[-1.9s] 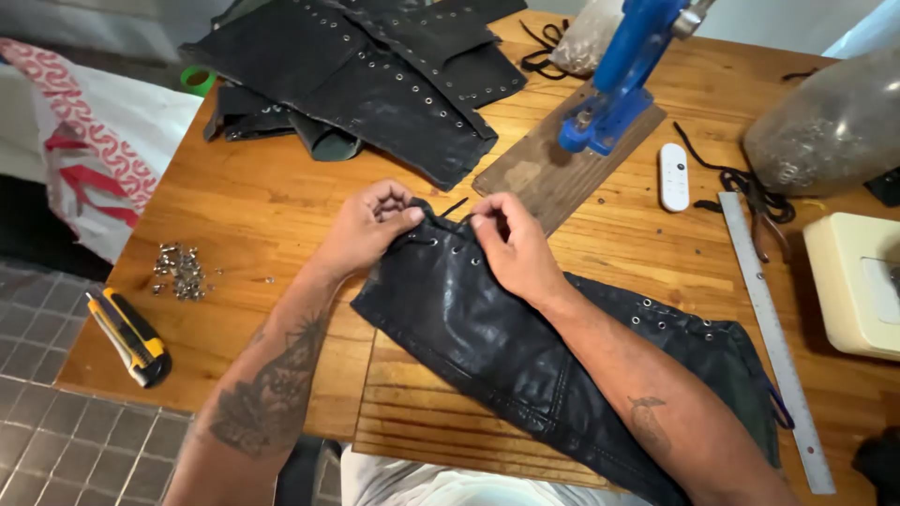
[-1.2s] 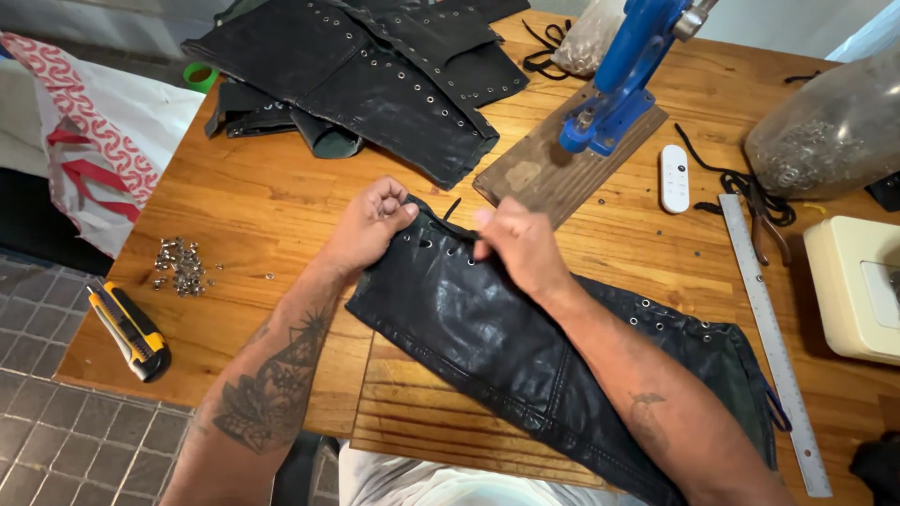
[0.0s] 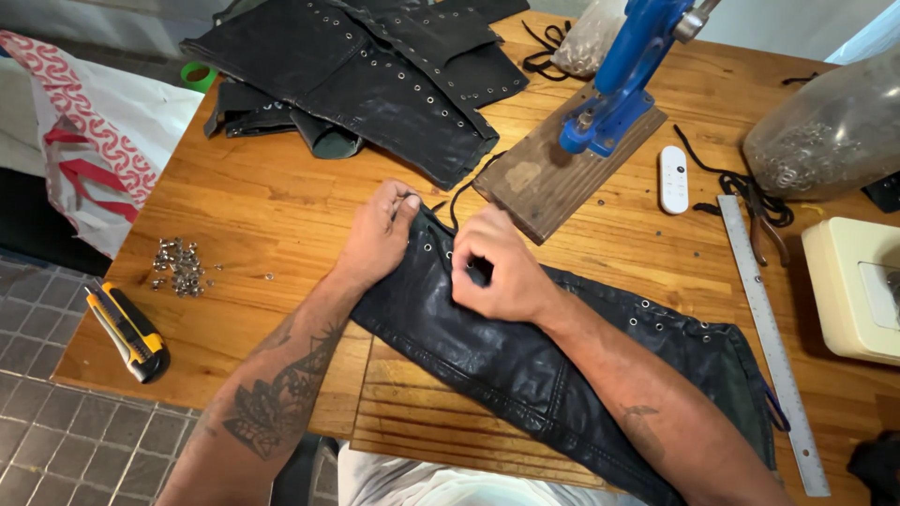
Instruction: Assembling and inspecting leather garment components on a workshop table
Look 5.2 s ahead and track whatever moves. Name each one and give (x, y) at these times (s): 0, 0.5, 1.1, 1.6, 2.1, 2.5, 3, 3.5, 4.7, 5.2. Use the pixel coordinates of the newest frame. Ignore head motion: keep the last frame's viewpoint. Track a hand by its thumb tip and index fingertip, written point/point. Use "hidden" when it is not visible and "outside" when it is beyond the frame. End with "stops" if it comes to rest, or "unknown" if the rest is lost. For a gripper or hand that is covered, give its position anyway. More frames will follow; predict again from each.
black leather panel with eyelets: (541, 363) (546, 315) (542, 358) (542, 356) (540, 355) (544, 354) (547, 350) (548, 352) (540, 372) (536, 360)
black lace: (456, 201) (450, 263) (452, 224) (455, 220) (443, 218) (445, 213) (497, 237) (491, 233) (506, 207) (514, 199)
left hand: (414, 196)/(418, 198) (416, 200)/(418, 201) (443, 220)/(430, 208) (440, 217)/(428, 208) (436, 222)/(426, 210) (439, 220)/(429, 208) (442, 223)/(432, 209) (440, 220)/(431, 207) (456, 255)/(430, 223) (453, 263)/(427, 224)
right hand: (443, 271)/(457, 273) (449, 457)/(491, 438) (468, 247)/(474, 243) (488, 231)/(499, 236) (467, 247)/(469, 236) (486, 233)/(487, 226) (518, 204)/(545, 239) (568, 165)/(555, 174) (505, 233)/(519, 235) (605, 163)/(575, 167)

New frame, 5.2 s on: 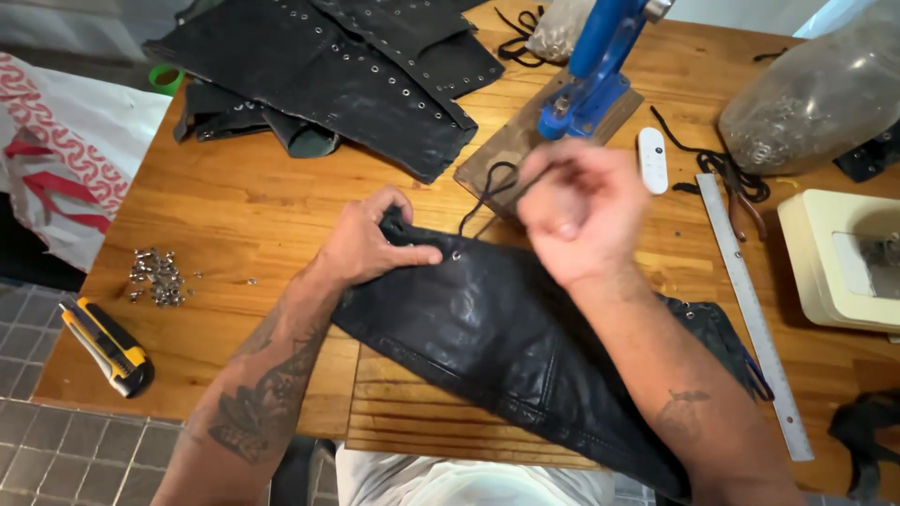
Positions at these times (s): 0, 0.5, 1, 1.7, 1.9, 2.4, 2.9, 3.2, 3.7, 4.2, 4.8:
black leather panel with eyelets: (523, 349) (533, 345) (530, 339) (534, 374) (553, 327) (561, 336) (525, 362) (532, 357) (529, 362) (530, 355) (537, 351)
black lace: (489, 190) (465, 210) (485, 212) (475, 229) (453, 245) (443, 294) (450, 321) (455, 317) (453, 335) (454, 253) (471, 233)
left hand: (434, 258)/(406, 219) (424, 267)/(402, 229) (428, 264)/(393, 236) (425, 250)/(397, 232) (426, 242)/(398, 229) (422, 245)/(396, 235) (429, 289)/(421, 263) (442, 295)/(422, 291) (442, 311)/(411, 308) (431, 327)/(437, 309) (422, 337)/(439, 309)
right hand: (577, 148)/(547, 154) (507, 179)/(493, 170) (500, 200)/(501, 201) (419, 286)/(472, 295) (417, 306)/(448, 323) (442, 341)/(464, 343) (451, 272)/(445, 259) (443, 262)/(435, 264) (451, 287)/(451, 285) (454, 231)/(463, 224) (515, 159)/(527, 153)

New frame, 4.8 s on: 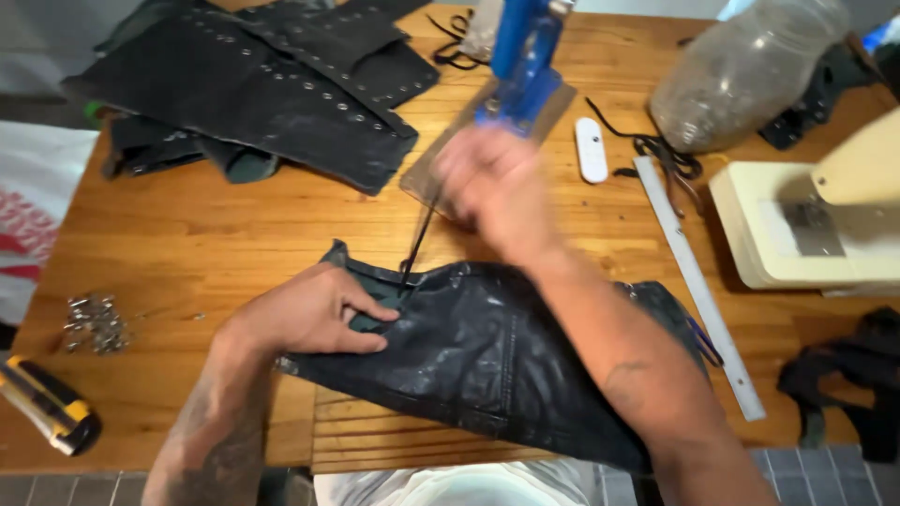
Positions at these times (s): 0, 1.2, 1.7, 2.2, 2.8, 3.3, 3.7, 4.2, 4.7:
black leather panel with eyelets: (492, 349) (493, 355) (502, 351) (367, 275) (393, 279) (392, 282) (399, 277) (411, 322) (415, 324)
black lace: (419, 239) (620, 102) stops
purple-blue thread snips: (706, 346) (706, 346) (706, 346) (706, 346) (706, 346) (633, 337) (493, 311) (543, 382) (505, 425)
left hand: (376, 350)/(392, 320) (361, 302)/(360, 285) (355, 285)/(340, 270) (297, 48)/(287, 34) (452, 371)/(457, 324) (433, 356)/(410, 357) (432, 328)/(407, 346) (448, 400)/(448, 372) (456, 391)/(455, 392)
right hand: (443, 163)/(454, 157) (596, 346)/(608, 291) (688, 364)/(700, 364) (494, 478)/(492, 487) (677, 362)/(702, 342) (635, 340)/(622, 329) (460, 336)/(499, 314) (517, 384)/(534, 403) (497, 397)/(480, 425)

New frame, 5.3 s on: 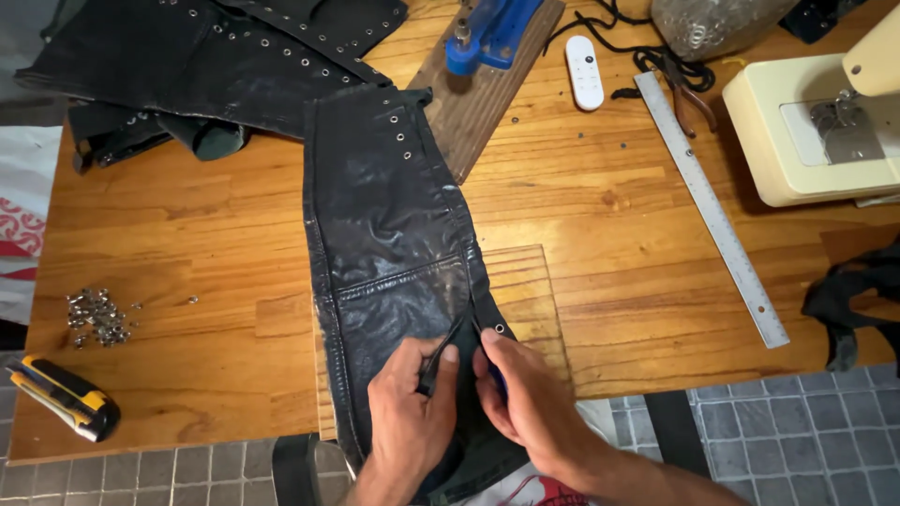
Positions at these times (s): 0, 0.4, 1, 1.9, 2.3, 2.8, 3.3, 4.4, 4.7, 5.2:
purple-blue thread snips: (491, 365) (482, 352) (483, 350) (485, 342) (480, 342) (481, 337) (480, 332) (484, 335) (485, 334) (479, 328)
left hand: (448, 350)/(450, 352) (450, 352)/(454, 356) (452, 354)/(454, 353) (451, 354)/(452, 360) (452, 356)/(455, 361) (452, 360)/(455, 359) (453, 363)/(456, 361) (453, 368)/(454, 371) stops
right hand: (488, 327)/(478, 370) (482, 313)/(471, 352) (483, 316)/(480, 358) (484, 310)/(484, 355) (479, 309)/(481, 342) (480, 310)/(488, 339) (478, 297)/(483, 332) (483, 302)/(489, 336) (485, 298)/(484, 333) (479, 293)/(487, 329)

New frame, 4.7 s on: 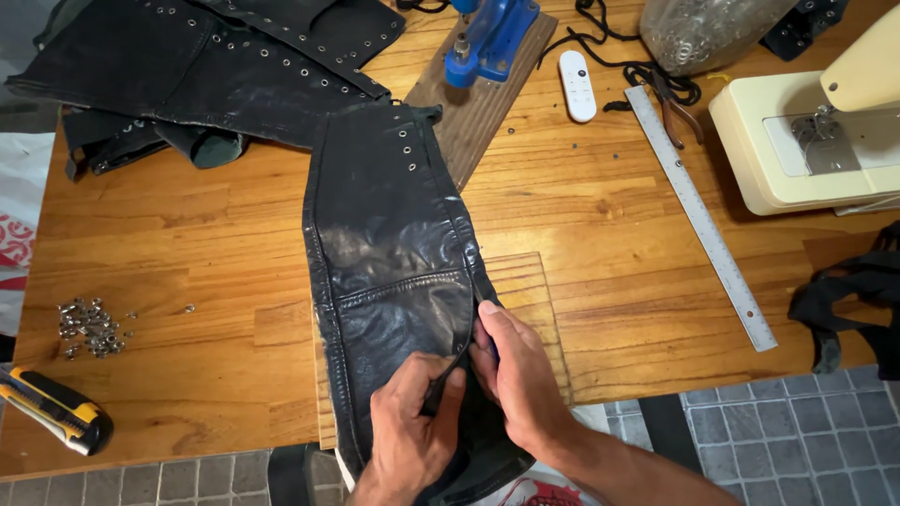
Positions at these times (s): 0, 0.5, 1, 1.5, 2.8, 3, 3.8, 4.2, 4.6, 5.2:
purple-blue thread snips: (488, 340) (482, 334) (483, 334) (489, 337) (481, 323) (484, 323) (482, 308) stops
right hand: (487, 305)/(487, 340) (481, 299)/(489, 335) (482, 300)/(490, 340) (486, 299)/(488, 341) (477, 287)/(485, 328) (482, 285)/(481, 327) (476, 271)/(479, 312) (479, 265)/(484, 315) (476, 265)/(478, 309) (474, 273)/(486, 310)

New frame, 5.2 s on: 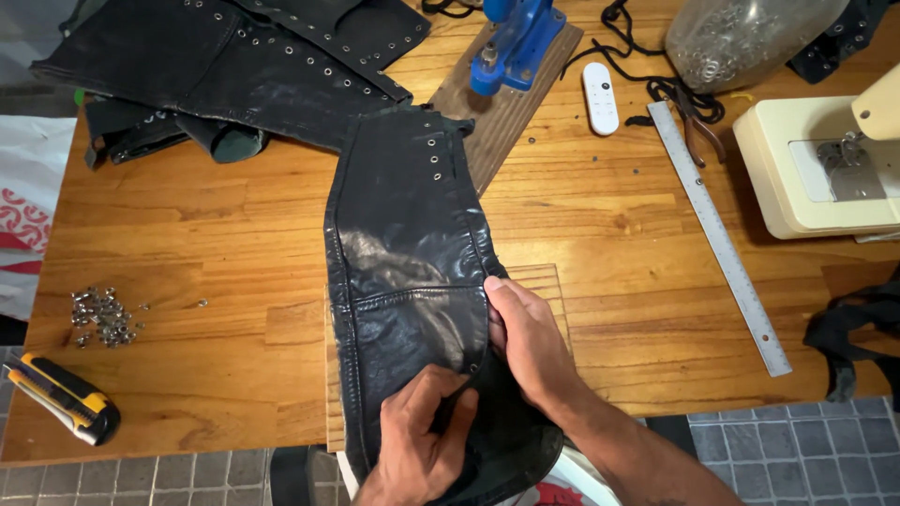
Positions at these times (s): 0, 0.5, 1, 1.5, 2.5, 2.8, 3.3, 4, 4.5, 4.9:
purple-blue thread snips: (496, 312) (503, 309) (493, 307) (490, 298) (488, 288) (487, 284) (488, 281) hidden hidden hidden
right hand: (491, 282)/(502, 320) (495, 276)/(498, 323) (487, 275)/(497, 309) (484, 262)/(496, 301) (480, 250)/(491, 288) (480, 247)/(481, 283) (482, 245)/(484, 284) (480, 233)/(458, 259) (472, 224)/(444, 245) (475, 229)/(461, 258)

